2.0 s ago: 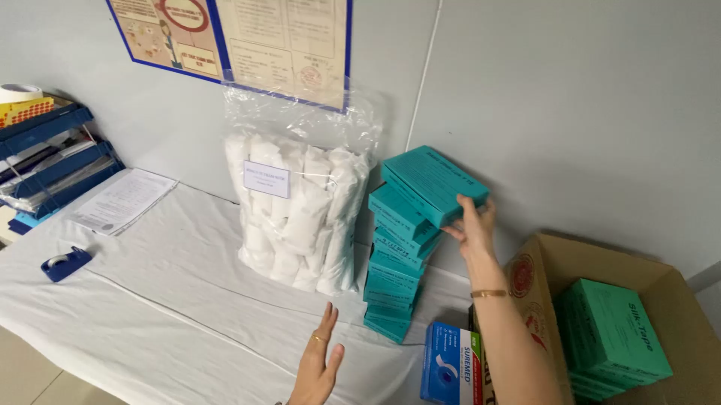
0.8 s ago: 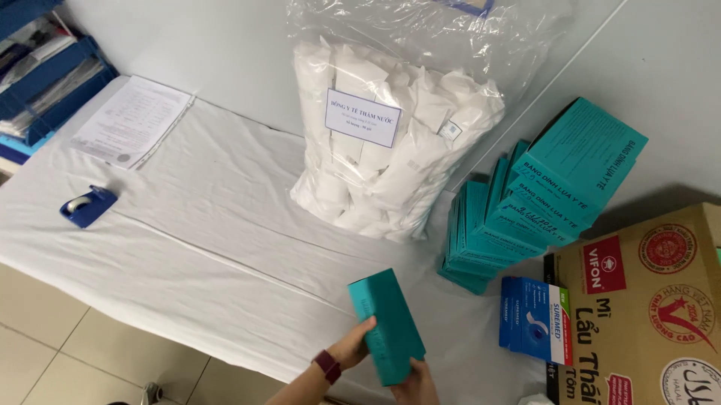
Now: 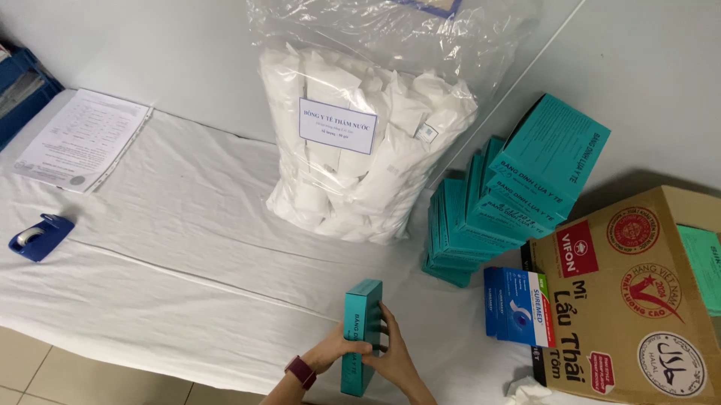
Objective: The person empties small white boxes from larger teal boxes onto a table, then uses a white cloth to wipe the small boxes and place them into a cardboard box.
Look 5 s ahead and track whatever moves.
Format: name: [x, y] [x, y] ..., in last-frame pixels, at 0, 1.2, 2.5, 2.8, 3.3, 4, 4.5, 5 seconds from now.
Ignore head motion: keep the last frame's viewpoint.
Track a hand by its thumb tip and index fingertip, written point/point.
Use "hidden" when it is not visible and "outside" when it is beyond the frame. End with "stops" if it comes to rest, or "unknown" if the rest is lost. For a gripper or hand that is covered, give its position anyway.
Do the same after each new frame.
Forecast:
teal medical tape box: [362, 336] [281, 255] [224, 283] stops
teal medical tape box: [551, 154] [551, 154] [551, 154] [551, 154] [543, 138] [350, 310] [342, 330] [331, 317]
left hand: [371, 343]/[373, 310] [306, 256]/[262, 225] [195, 292]/[199, 295] [222, 288]/[228, 300] [261, 289]/[259, 291] [308, 314]/[343, 302] [340, 339]/[331, 311] [314, 315]/[325, 313]
right hand: [360, 352]/[381, 300] [374, 321]/[371, 317] [408, 278]/[429, 259] [487, 180]/[572, 145] [496, 173]/[534, 148] [372, 361]/[390, 338] [356, 337]/[359, 312] [378, 326]/[373, 319]

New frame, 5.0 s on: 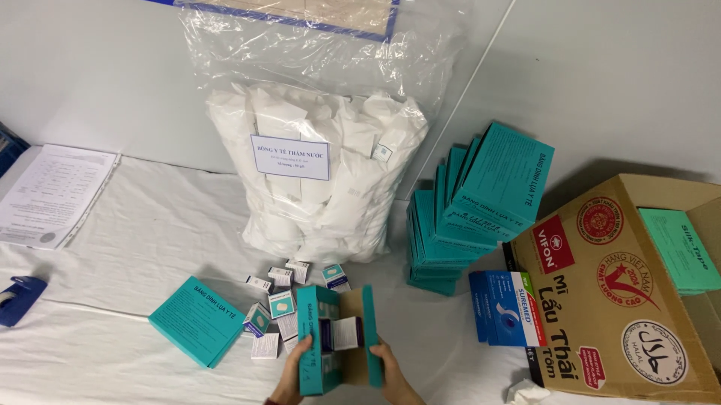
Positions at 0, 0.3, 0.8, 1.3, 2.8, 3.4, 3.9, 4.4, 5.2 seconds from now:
teal medical tape box: [323, 339] [293, 307] [287, 294] [234, 292] [181, 310] [175, 292] stops
teal medical tape box: [504, 180] [504, 180] [504, 180] [504, 180] [504, 180] [511, 162] [490, 268] [334, 342] [323, 315]
left hand: [306, 339]/[319, 334] [304, 307]/[266, 291] [309, 290]/[266, 270] [254, 293]/[201, 274] [203, 333]/[209, 341] [200, 321]/[187, 333] [273, 333]/[265, 315] [326, 347]/[325, 322] [325, 303]/[298, 285]
right hand: [371, 341]/[368, 334] [363, 336]/[362, 334] [344, 332]/[339, 345] [330, 348]/[343, 336] [329, 318]/[328, 294] [464, 188]/[526, 170] [544, 334]/[527, 297] [360, 350]/[357, 327] [380, 334]/[364, 338]

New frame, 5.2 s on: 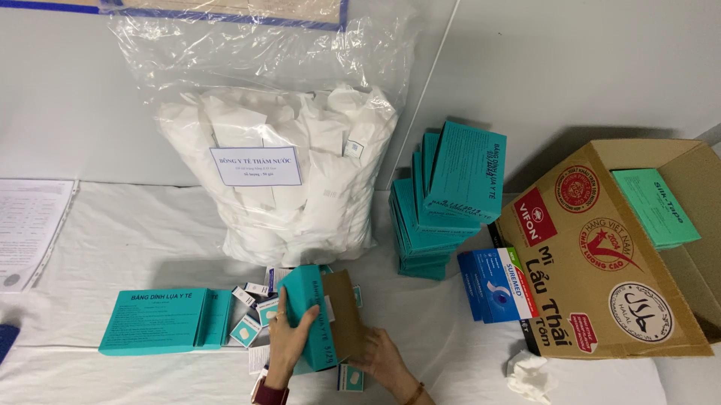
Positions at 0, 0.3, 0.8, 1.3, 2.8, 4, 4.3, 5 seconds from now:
teal medical tape box: [312, 317] [306, 299] [251, 309] [232, 349] [151, 321] stops
teal medical tape box: [466, 172] [466, 172] [466, 172] [466, 172] [445, 238] [313, 334] [297, 322] [278, 329]
left hand: [311, 307]/[282, 291] [328, 291]/[278, 267] [265, 309]/[210, 287] [215, 392]/[241, 368] [268, 341]/[243, 327] [312, 325]/[280, 311] [308, 308]/[267, 293] [297, 325]/[245, 297]
right hand: [373, 326]/[359, 332] [357, 332]/[348, 351] [364, 331]/[348, 338] [367, 329]/[372, 323] [454, 287]/[479, 260] [381, 316]/[370, 316] [367, 324]/[365, 332] [361, 332]/[353, 337]

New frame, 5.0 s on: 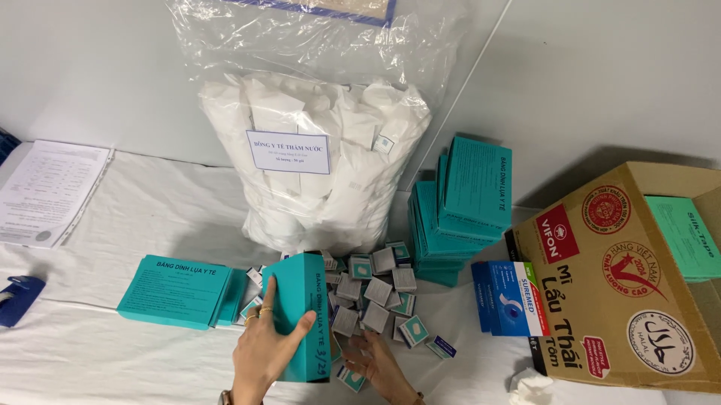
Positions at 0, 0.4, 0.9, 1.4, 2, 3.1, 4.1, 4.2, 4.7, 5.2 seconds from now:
teal medical tape box: [296, 316] [304, 327] [309, 302] [293, 332] [180, 293] stops
teal medical tape box: [478, 185] [478, 185] [478, 185] [478, 185] [478, 185] [440, 250] [345, 338] [344, 337] [346, 305] [335, 299]
left hand: [315, 315]/[266, 280] [314, 339]/[277, 282] [330, 348]/[277, 303] [262, 352]/[284, 335] [174, 312]/[164, 319] [261, 330]/[237, 316] [339, 328]/[326, 303] [336, 325]/[323, 301] [367, 306]/[325, 267] [364, 307]/[312, 259]
right hand: [371, 331]/[361, 335] [357, 332]/[342, 335] [368, 313]/[346, 312] [338, 325]/[322, 317] [377, 300]/[393, 279] [454, 290]/[477, 268] [372, 337]/[354, 341] [376, 335]/[358, 340] [391, 331]/[372, 341] [406, 334]/[379, 332]

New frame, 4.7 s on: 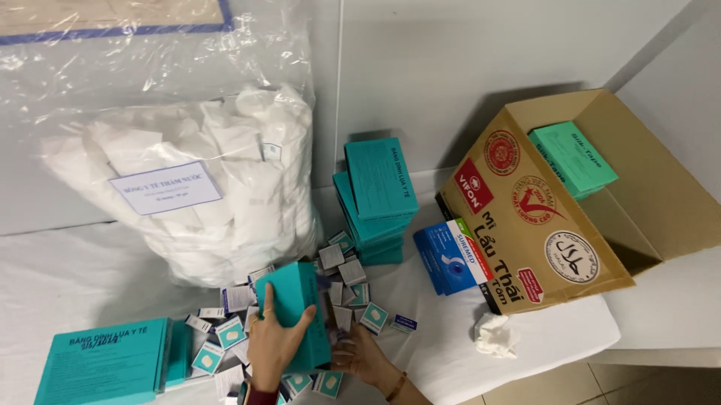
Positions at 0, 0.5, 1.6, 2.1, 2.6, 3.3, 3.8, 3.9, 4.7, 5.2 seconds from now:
teal medical tape box: [293, 316] [273, 316] [280, 349] [120, 358] [90, 365] stops
teal medical tape box: [381, 178] [381, 178] [381, 178] [381, 178] [381, 178] [381, 178] [381, 178] [381, 178] [295, 313] [295, 339]
clear plastic bag of white cotton packs: [194, 195] [194, 195] [194, 195] [194, 195] [194, 195] [86, 201] [20, 235] [12, 231] stops
left hand: [314, 310]/[263, 285] [304, 314]/[239, 285] [231, 371]/[259, 349] [115, 383]/[89, 397] [120, 275]/[53, 278] outside outside outside [289, 323]/[295, 308] [293, 335]/[283, 314]
right hand: [355, 322]/[341, 337] [368, 320]/[344, 327] [320, 344]/[320, 317] [313, 325]/[315, 299] [303, 239]/[333, 198] [191, 279]/[213, 230] [254, 244]/[274, 197] [309, 216]/[348, 173] [313, 329]/[322, 293] [299, 349]/[308, 295]

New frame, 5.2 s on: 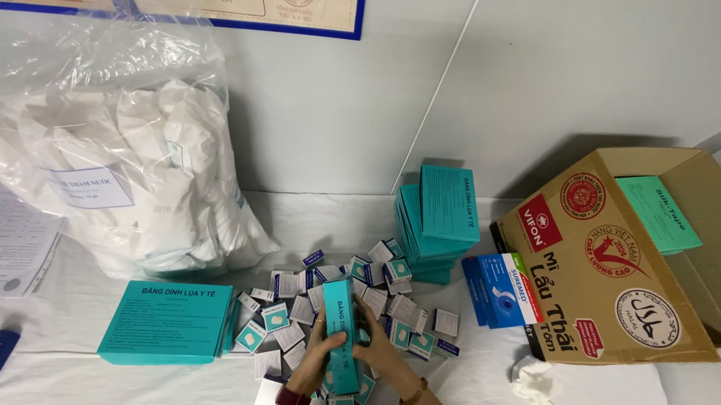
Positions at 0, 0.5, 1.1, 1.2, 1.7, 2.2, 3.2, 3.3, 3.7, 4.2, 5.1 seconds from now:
teal medical tape box: [341, 335] [331, 284] [338, 251] [331, 250] [311, 305] [162, 315] [158, 307] stops
teal medical tape box: [448, 205] [448, 205] [448, 205] [448, 205] [448, 205] [448, 205] [396, 267] [356, 298] [357, 326] [338, 301] [321, 233]
left hand: [341, 331]/[329, 308] [351, 285]/[313, 255] [365, 277]/[316, 230] [356, 282]/[301, 234] [288, 329]/[304, 307] [187, 334]/[128, 355] [353, 316]/[325, 282] [349, 313]/[340, 281] [355, 324]/[334, 287] [329, 295]/[317, 272] [350, 266]/[295, 221]
right hand: [347, 346]/[359, 295] [386, 311]/[384, 304] [381, 319]/[387, 311] [382, 320]/[390, 310] [359, 324]/[350, 291] [385, 289]/[398, 267] [428, 310]/[434, 273] [395, 337]/[398, 290] [367, 328]/[366, 297] [387, 308]/[374, 303] [376, 310]/[370, 302]

